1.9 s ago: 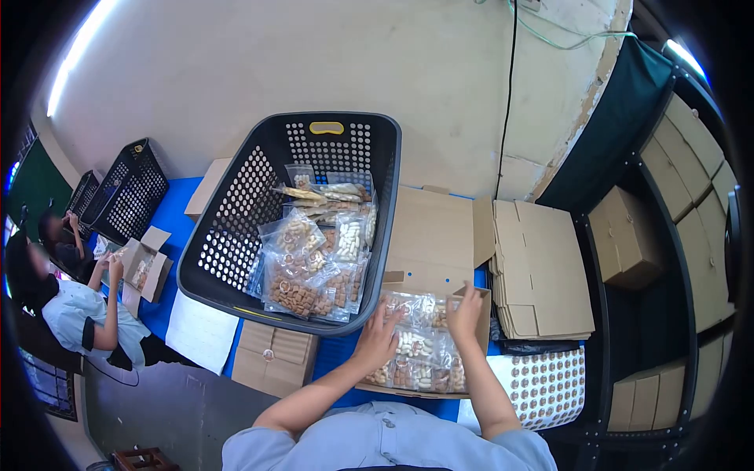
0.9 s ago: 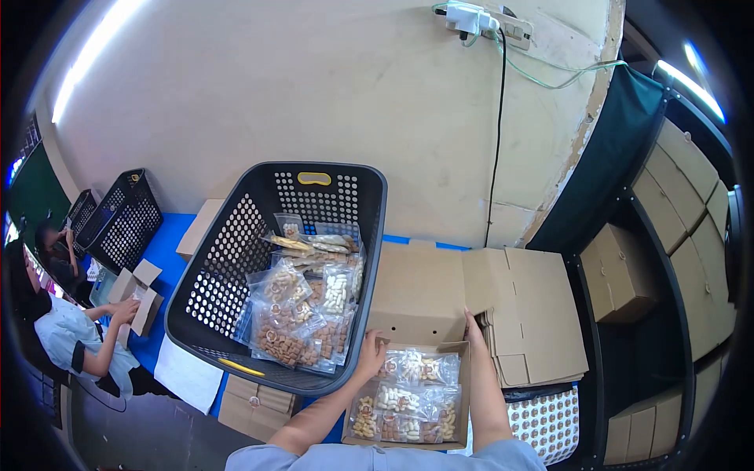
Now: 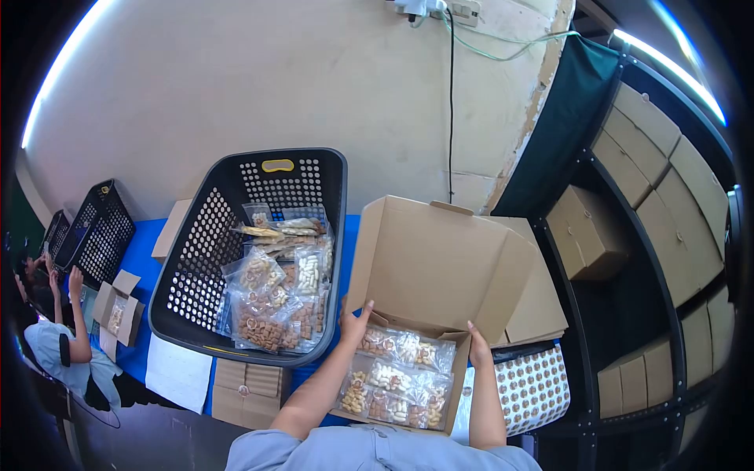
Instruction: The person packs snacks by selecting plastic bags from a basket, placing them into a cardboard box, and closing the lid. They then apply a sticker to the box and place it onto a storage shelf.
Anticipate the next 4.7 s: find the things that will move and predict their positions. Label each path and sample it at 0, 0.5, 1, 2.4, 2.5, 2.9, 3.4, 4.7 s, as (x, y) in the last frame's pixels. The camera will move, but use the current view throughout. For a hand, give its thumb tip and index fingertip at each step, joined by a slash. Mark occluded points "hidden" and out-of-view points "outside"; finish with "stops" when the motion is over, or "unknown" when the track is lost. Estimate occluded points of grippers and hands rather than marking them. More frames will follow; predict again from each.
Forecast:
large cardboard snack box: (401, 371) (397, 380) (400, 373) (400, 348) (400, 349) (402, 353) (402, 353) (402, 345)
round logo sticker: hidden hidden hidden (500, 368) (497, 361) (415, 386) (425, 390) (448, 367)
left hand: (370, 304)/(354, 293) (351, 345)/(349, 333) (351, 400)/(337, 371) (348, 367)/(339, 345) (349, 371)/(341, 351) (401, 388)/(406, 386) (397, 392)/(406, 393) (382, 392)/(361, 361)
right hand: (471, 323)/(470, 315) (457, 367)/(462, 358) (443, 389)/(456, 363) (499, 369)/(499, 369) (496, 365)/(496, 367) (422, 400)/(425, 394) (429, 392)/(427, 389) (453, 369)/(455, 370)

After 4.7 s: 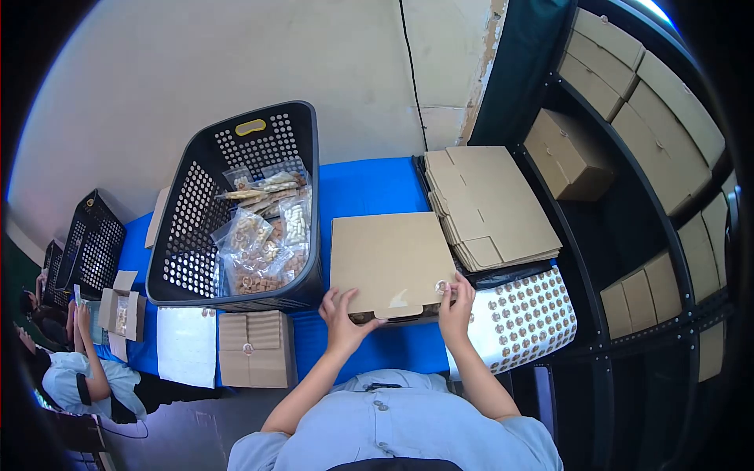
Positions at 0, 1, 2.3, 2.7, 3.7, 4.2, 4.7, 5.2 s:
round logo sticker: (442, 286) (431, 300) (399, 321) stops
left hand: (379, 319)/(353, 290) (380, 326)/(365, 307) (381, 314)/(388, 307) (381, 325)/(395, 318) (398, 325)/(395, 320) (390, 326)/(398, 309) stops
right hand: (447, 287)/(450, 288) (433, 300)/(437, 301) (403, 325)/(400, 330) (400, 325)/(400, 332) (410, 326)/(403, 331) (392, 319)/(390, 332) (396, 316)/(389, 330) (405, 311)/(393, 332)

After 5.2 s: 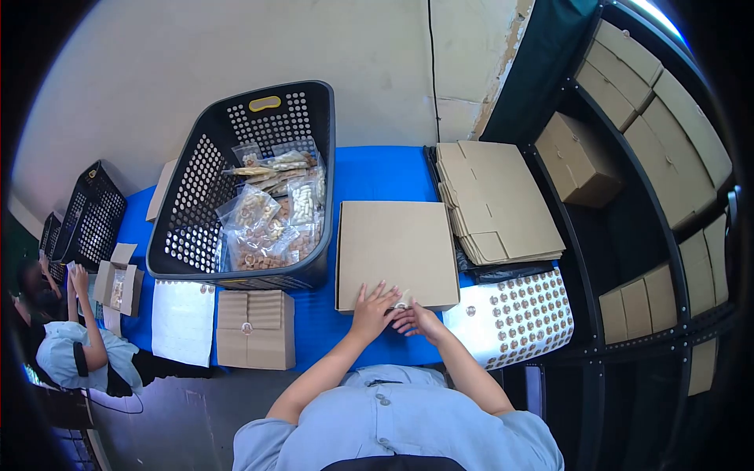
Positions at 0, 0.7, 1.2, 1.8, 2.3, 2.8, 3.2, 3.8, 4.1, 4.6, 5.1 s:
large cardboard snack box: (396, 257) (396, 259) (451, 266) (629, 417) hidden hidden hidden hidden hidden hidden hidden
round logo sticker: (402, 306) (400, 308) hidden hidden outside outside hidden hidden hidden hidden hidden
left hand: (399, 312)/(400, 293) (347, 296)/(332, 280) (361, 316)/(351, 270) (518, 432)/(536, 356) (638, 451)/(652, 408) (630, 467)/(677, 425) (637, 446)/(678, 413) unknown
right hand: (410, 299)/(396, 319) (447, 291)/(451, 287) (510, 331)/(504, 318) outside/(609, 465) unknown

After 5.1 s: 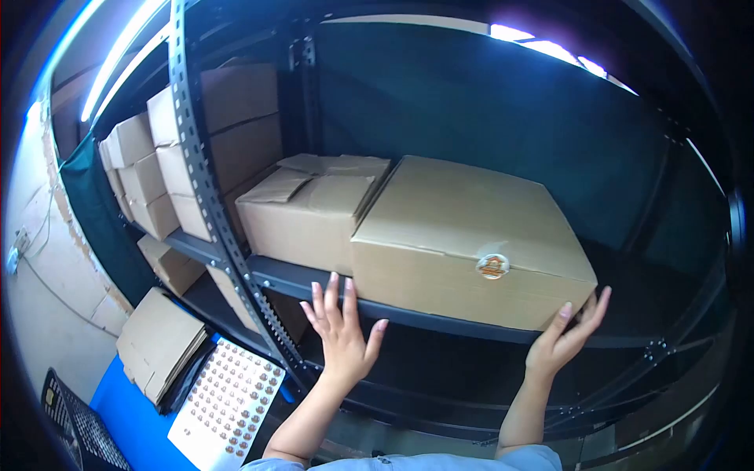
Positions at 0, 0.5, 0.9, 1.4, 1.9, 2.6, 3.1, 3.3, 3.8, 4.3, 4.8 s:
large cardboard snack box: (469, 241) (427, 286) (427, 286) hidden hidden hidden hidden hidden hidden hidden hidden
left hand: (382, 322)/(344, 281) (286, 422)/(259, 394) outside unknown
right hand: (571, 307)/(605, 289) (470, 372)/(506, 357) (217, 429)/(213, 409) (122, 459)/(109, 439) (101, 417)/(90, 398) unknown

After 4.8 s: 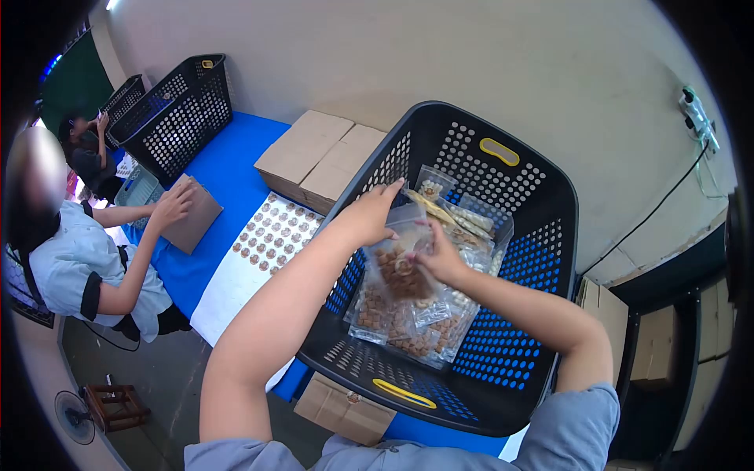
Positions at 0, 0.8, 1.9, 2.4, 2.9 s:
clear bag of brown ring snacks: (401, 259) (406, 207) (391, 216) (385, 220) (380, 224)
clear bag of yellow snacks: (416, 254) (413, 247) (431, 247) (431, 247) (442, 239)
left hand: (392, 239)/(401, 183) (389, 180)/(388, 177) (380, 188)/(382, 186) (378, 191)/(379, 187) (378, 194)/(380, 188)
right hand: (414, 254)/(421, 225) (414, 290)/(388, 271) (384, 323)/(352, 313) (405, 304)/(377, 294) (458, 256)/(449, 255)

